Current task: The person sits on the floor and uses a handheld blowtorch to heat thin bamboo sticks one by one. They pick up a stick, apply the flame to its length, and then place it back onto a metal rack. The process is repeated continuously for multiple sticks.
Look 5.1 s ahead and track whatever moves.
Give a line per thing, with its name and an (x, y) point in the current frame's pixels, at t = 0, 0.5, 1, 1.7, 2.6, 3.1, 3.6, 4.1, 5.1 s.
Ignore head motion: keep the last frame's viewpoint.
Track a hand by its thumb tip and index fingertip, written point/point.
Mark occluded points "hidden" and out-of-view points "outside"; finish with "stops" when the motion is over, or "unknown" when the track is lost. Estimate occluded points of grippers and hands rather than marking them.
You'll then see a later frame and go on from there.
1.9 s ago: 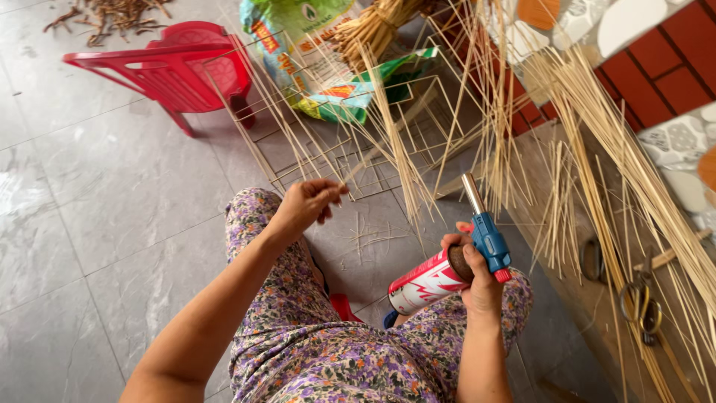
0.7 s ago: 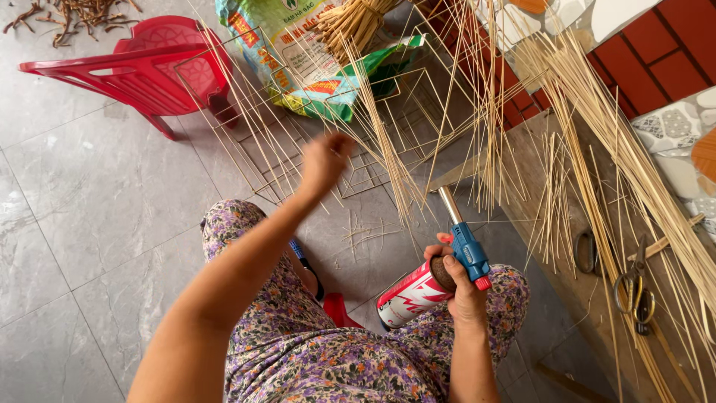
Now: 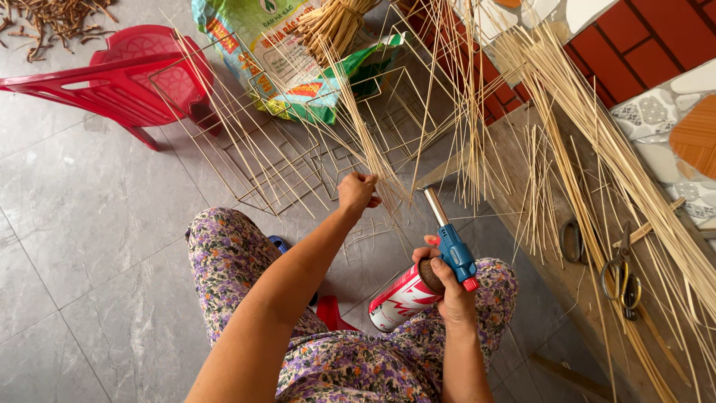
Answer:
blue blowtorch on red and white gas can: (425, 276) (426, 275) (422, 274) (422, 287) (447, 269) (474, 259) (440, 276) (441, 273) (477, 250)
thin bamboo stick: hidden (350, 138) (345, 139) (377, 150) (390, 188) (387, 206) (382, 192) (382, 189) (383, 197)
left hand: (375, 176)/(372, 184) (366, 171)/(366, 179) (354, 167)/(354, 169) (352, 199)/(356, 193) (339, 229)/(346, 219) (331, 248)/(338, 237) (332, 236)/(339, 226) (333, 229)/(340, 221) (333, 239)/(339, 231)
right hand: (435, 260)/(431, 238) (435, 257)/(431, 235) (431, 255)/(426, 232) (426, 278)/(420, 246) (458, 258)/(451, 225) (489, 244)/(484, 214) (448, 265)/(437, 233) (451, 261)/(442, 229) (491, 235)/(483, 204)

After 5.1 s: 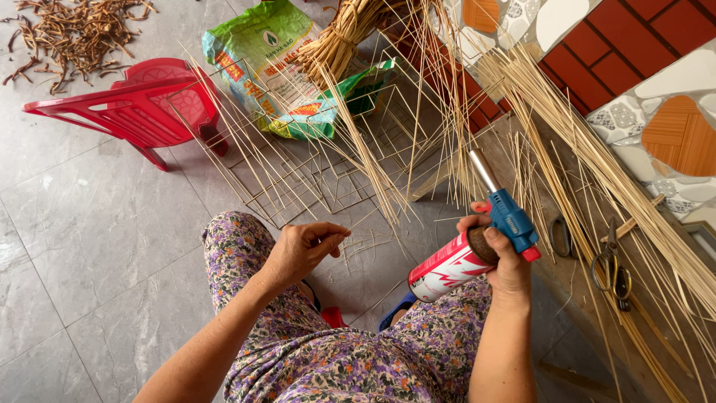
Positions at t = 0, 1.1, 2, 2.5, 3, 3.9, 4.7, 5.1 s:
blue blowtorch on red and white gas can: (474, 246) (413, 256) (413, 278) (432, 266) (411, 280) (424, 262) (427, 266) (431, 265)
thin bamboo stick: (386, 199) (397, 214) (334, 217) (333, 212) (332, 211) (333, 220) (233, 134) hidden
left hand: (339, 238)/(345, 232) (388, 214)/(395, 211) (326, 220)/(333, 218) (323, 218)/(328, 217) (322, 217)/(325, 213) (324, 227)/(332, 226) (235, 141)/(234, 141) (248, 134)/(239, 128)
right hand: (487, 231)/(479, 205) (432, 240)/(417, 215) (419, 271)/(408, 240) (441, 253)/(434, 225) (414, 271)/(403, 245) (433, 246)/(426, 222) (437, 249)/(430, 229) (441, 247)/(435, 228)

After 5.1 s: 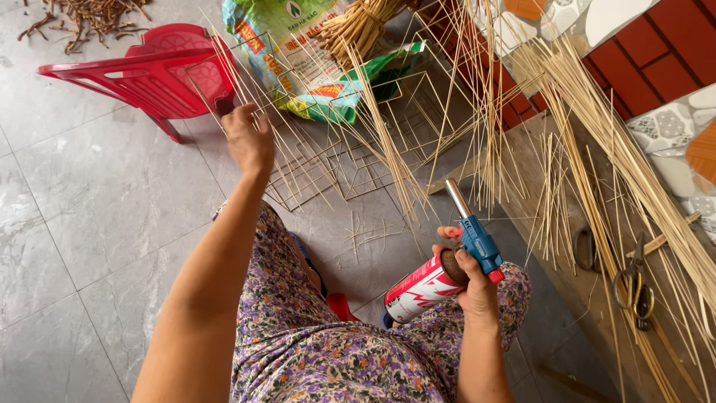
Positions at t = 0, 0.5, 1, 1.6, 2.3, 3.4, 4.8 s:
blue blowtorch on red and white gas can: (446, 270) (441, 275) (442, 275) (440, 282) (455, 281) (495, 260) (499, 266)
thin bamboo stick: hidden hidden (376, 133) (405, 154) (417, 185) (421, 205) (415, 209)
left hand: (264, 116)/(254, 109) (397, 182)/(393, 188) (388, 169)/(388, 177) (378, 201)/(382, 198) (376, 225)/(379, 217) (364, 245)/(369, 236) (351, 250)/(357, 242)
right hand: (460, 253)/(453, 231) (456, 260)/(449, 239) (456, 261)/(450, 239) (450, 273)/(443, 239) (467, 270)/(460, 236) (516, 250)/(509, 218) (521, 256)/(509, 227)

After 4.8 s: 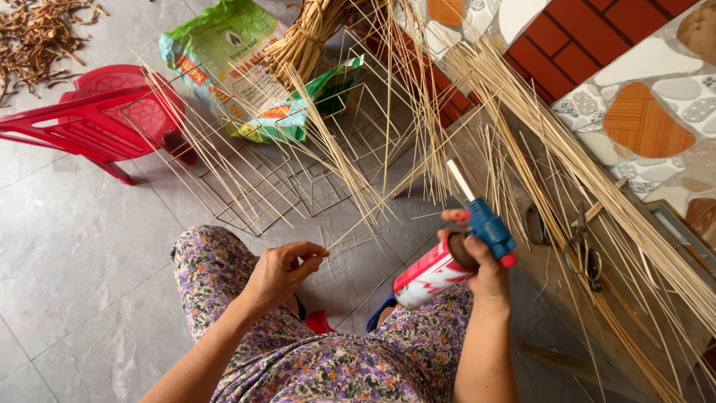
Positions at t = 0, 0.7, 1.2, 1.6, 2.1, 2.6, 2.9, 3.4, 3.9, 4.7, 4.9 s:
blue blowtorch on red and white gas can: (455, 253) (432, 266) (480, 224) (415, 262) (394, 260) (394, 257) (401, 257) (408, 254) (434, 251) (413, 269) (423, 262)
thin bamboo stick: (373, 213) (366, 212) (367, 215) (354, 201) (373, 205) (380, 226) (359, 228) (309, 281) (361, 181) (368, 168) (371, 171)
left hand: (317, 262)/(322, 253) (313, 259)/(320, 248) (312, 265)/(319, 256) (325, 253)/(332, 248) (379, 217)/(383, 217) (378, 223)/(384, 221) (351, 225)/(357, 230) (343, 253)/(360, 244) (326, 232)/(335, 228) (334, 217)/(339, 210) (334, 220)/(339, 215)
right hand: (471, 240)/(459, 215) (440, 254)/(430, 225) (497, 204)/(491, 181) (427, 248)/(417, 221) (408, 240)/(396, 220) (398, 238)/(396, 219) (404, 236)/(406, 220) (408, 232)/(412, 215) (444, 229)/(443, 207) (414, 252)/(411, 225) (426, 242)/(426, 217)

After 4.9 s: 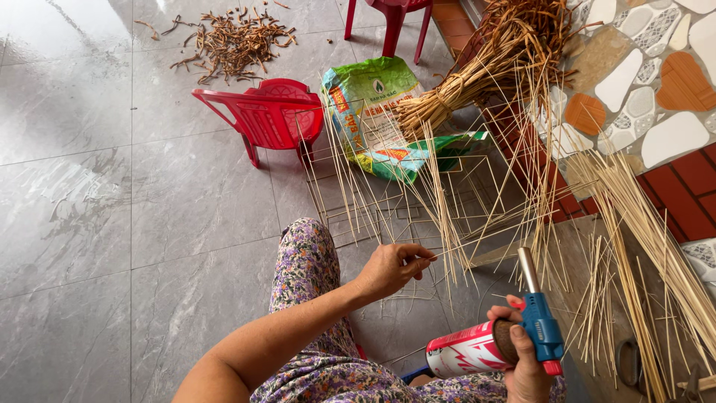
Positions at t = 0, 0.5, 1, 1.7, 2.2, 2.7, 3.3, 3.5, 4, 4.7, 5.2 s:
blue blowtorch on red and white gas can: (499, 341) (482, 345) (516, 338) (512, 335) (470, 351) (501, 337) (484, 341) (482, 341) (480, 348) stops
thin bamboo stick: (481, 233) (481, 231) (479, 240) (476, 244) (460, 243) (380, 215) (342, 147) hidden hidden hidden hidden
left hand: (428, 262)/(432, 259) (427, 259)/(430, 257) (419, 262)/(423, 258) (418, 263)/(424, 261) (423, 258)/(429, 258) (381, 218)/(385, 220) (352, 156)/(339, 152) (363, 148)/(353, 142) (448, 243)/(435, 245) (434, 225)/(432, 232) (434, 225)/(434, 226)
right hand: (513, 324)/(515, 299) (493, 327)/(491, 301) (539, 329)/(536, 301) (534, 325)/(530, 294) (475, 342)/(470, 311) (521, 324)/(518, 298) (502, 329)/(499, 304) (501, 328)/(498, 303) (498, 335)/(495, 310) stops

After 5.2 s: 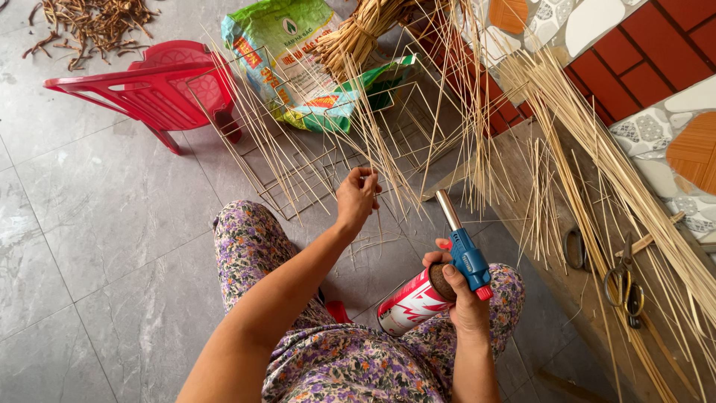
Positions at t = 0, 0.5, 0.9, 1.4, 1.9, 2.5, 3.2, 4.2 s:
blue blowtorch on red and white gas can: (435, 284) (427, 288) (433, 283) (467, 265) (498, 242) (441, 281) (461, 261) (433, 273)
thin bamboo stick: (369, 140) (378, 167) (392, 183) (404, 199) (410, 204) (404, 192) (401, 191) (375, 201)
left hand: (374, 175)/(376, 176) (356, 205)/(363, 201) (358, 224)/(364, 212) (355, 239)/(362, 228) (348, 250)/(356, 240) (353, 234)/(360, 224) (351, 235)/(357, 224) (349, 225)/(355, 220)
right hand: (446, 267)/(443, 241) (433, 277)/(429, 246) (439, 272)/(435, 241) (482, 251)/(477, 221) (519, 228)/(514, 201) (446, 270)/(437, 242) (475, 247)/(467, 221) (438, 260)/(429, 234)

